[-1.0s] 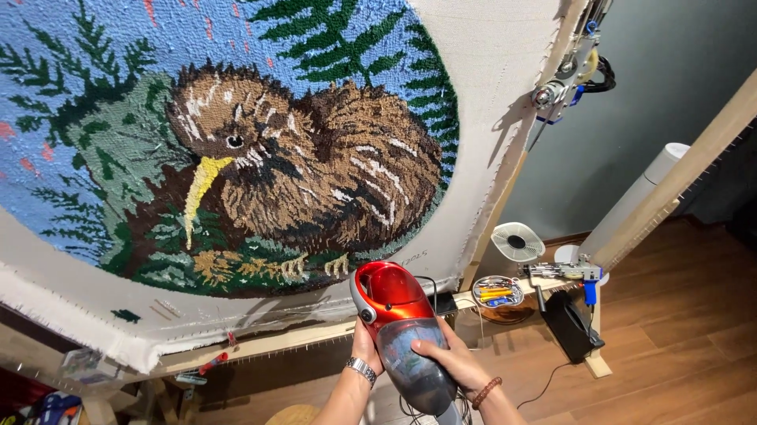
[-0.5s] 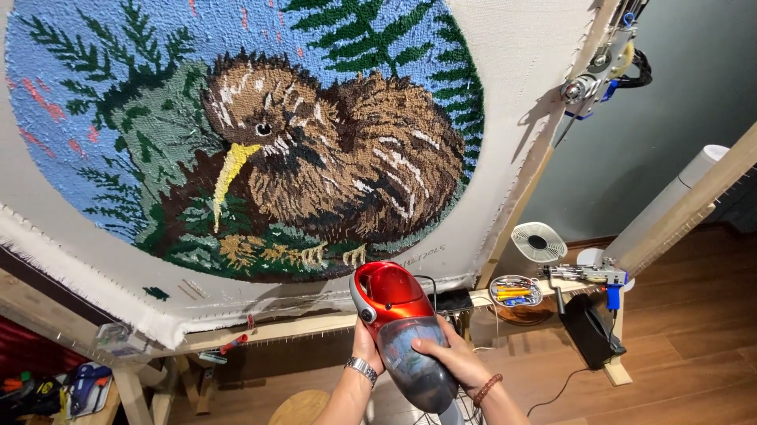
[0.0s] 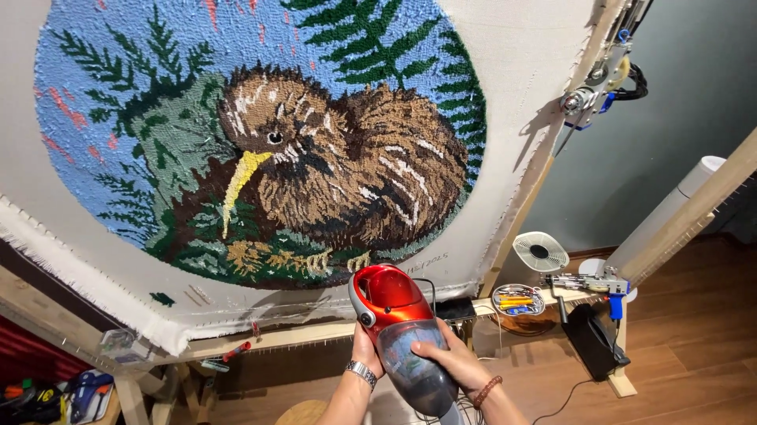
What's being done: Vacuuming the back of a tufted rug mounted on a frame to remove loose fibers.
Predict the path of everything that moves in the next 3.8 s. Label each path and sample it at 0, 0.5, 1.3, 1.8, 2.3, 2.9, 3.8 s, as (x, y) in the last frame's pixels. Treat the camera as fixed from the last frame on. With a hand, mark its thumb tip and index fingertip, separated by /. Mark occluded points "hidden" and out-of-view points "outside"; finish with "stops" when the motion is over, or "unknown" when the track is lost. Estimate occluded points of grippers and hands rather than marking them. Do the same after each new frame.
red handheld vacuum cleaner: (402, 335) (416, 327) (355, 316) (342, 303) (349, 297) (371, 284) (397, 277)
left hand: (366, 301)/(392, 306) (383, 290)/(408, 297) (324, 288)/(347, 291) (309, 278)/(331, 280) (324, 271)/(340, 273) (348, 252)/(365, 257) (375, 242)/(394, 250)
right hand: (414, 342)/(420, 318) (426, 333)/(434, 311) (361, 321)/(370, 296) (350, 317)/(362, 280) (355, 314)/(369, 272) (377, 300)/(393, 263) (399, 292)/(421, 263)

